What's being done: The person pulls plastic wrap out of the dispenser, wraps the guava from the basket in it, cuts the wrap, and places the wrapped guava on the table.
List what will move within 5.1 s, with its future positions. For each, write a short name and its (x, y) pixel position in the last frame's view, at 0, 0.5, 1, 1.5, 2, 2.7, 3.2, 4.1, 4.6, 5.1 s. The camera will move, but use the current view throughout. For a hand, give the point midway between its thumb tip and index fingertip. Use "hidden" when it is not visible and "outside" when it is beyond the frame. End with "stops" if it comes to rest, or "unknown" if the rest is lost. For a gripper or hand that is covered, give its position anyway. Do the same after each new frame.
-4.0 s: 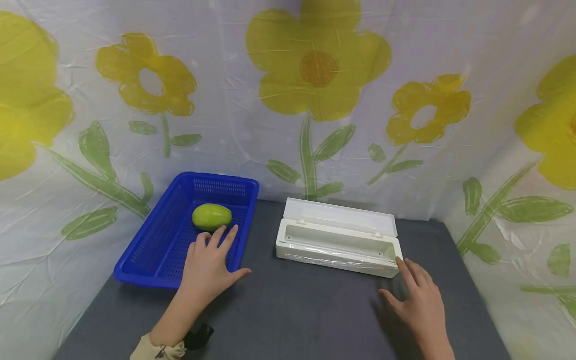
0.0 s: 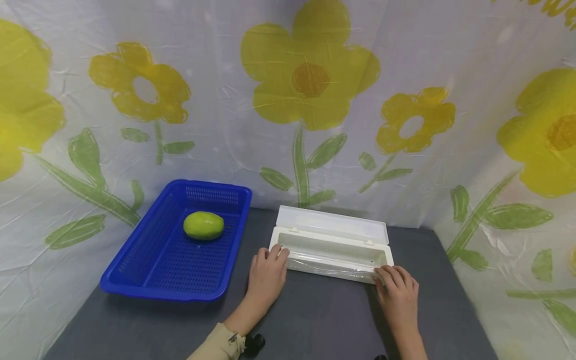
clear plastic wrap: (330, 267) (330, 264) (332, 261) (336, 258) (336, 255) (335, 248) (336, 244) (338, 240) (339, 236) (339, 234)
left hand: (281, 257) (279, 254) (280, 252) (283, 250) (283, 245) (282, 237) (282, 232) (285, 222) (285, 218) unknown
right hand: (371, 273) (371, 271) (377, 267) (379, 264) (382, 261) (382, 253) (384, 244) (390, 236) (392, 233) (394, 229)

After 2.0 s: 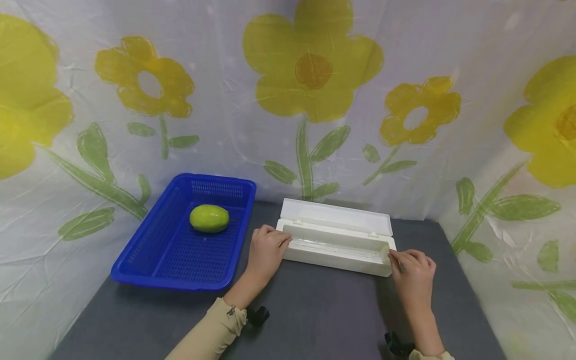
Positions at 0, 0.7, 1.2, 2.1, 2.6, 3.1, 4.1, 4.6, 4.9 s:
clear plastic wrap: (339, 247) (339, 241) (340, 236) (341, 232) (342, 229) (342, 227) (343, 224) stops
left hand: (287, 237) (286, 230) (286, 225) (288, 215) (289, 211) unknown
right hand: (385, 253) (385, 245) (387, 237) (394, 229) (396, 225) (397, 222) (401, 215) stops

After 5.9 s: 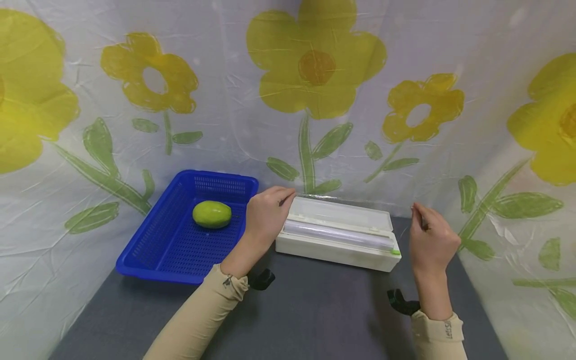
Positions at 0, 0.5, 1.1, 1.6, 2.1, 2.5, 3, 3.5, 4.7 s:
clear plastic wrap: (347, 216) (348, 216) (349, 214) (350, 213) (349, 212) (350, 209) (351, 209) (352, 209) (354, 206)
left hand: (291, 193) (291, 191) (293, 188) (294, 185) (293, 183) (292, 182) (294, 180) (294, 178) (296, 168)
right hand: (409, 204) (411, 201) (413, 197) (416, 196) (416, 193) (418, 191) (421, 190) (423, 188) (431, 183)

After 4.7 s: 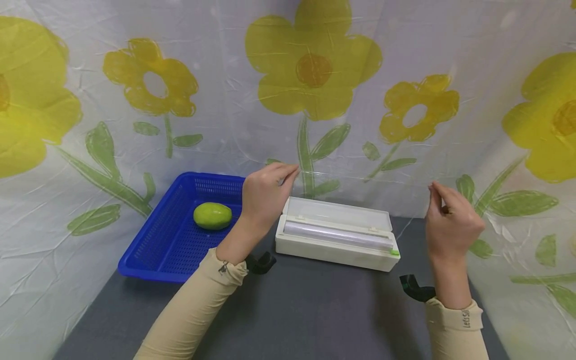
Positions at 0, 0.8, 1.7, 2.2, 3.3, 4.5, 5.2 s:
clear plastic wrap: (352, 205) (353, 203) (355, 200) (356, 197) (358, 193) (361, 202) (366, 236)
left hand: (294, 169) (295, 164) (295, 156) (293, 152) (295, 141) (288, 158) (275, 227)
right hand: (427, 182) (432, 179) (438, 170) (440, 166) (452, 158) (466, 174) (485, 230)

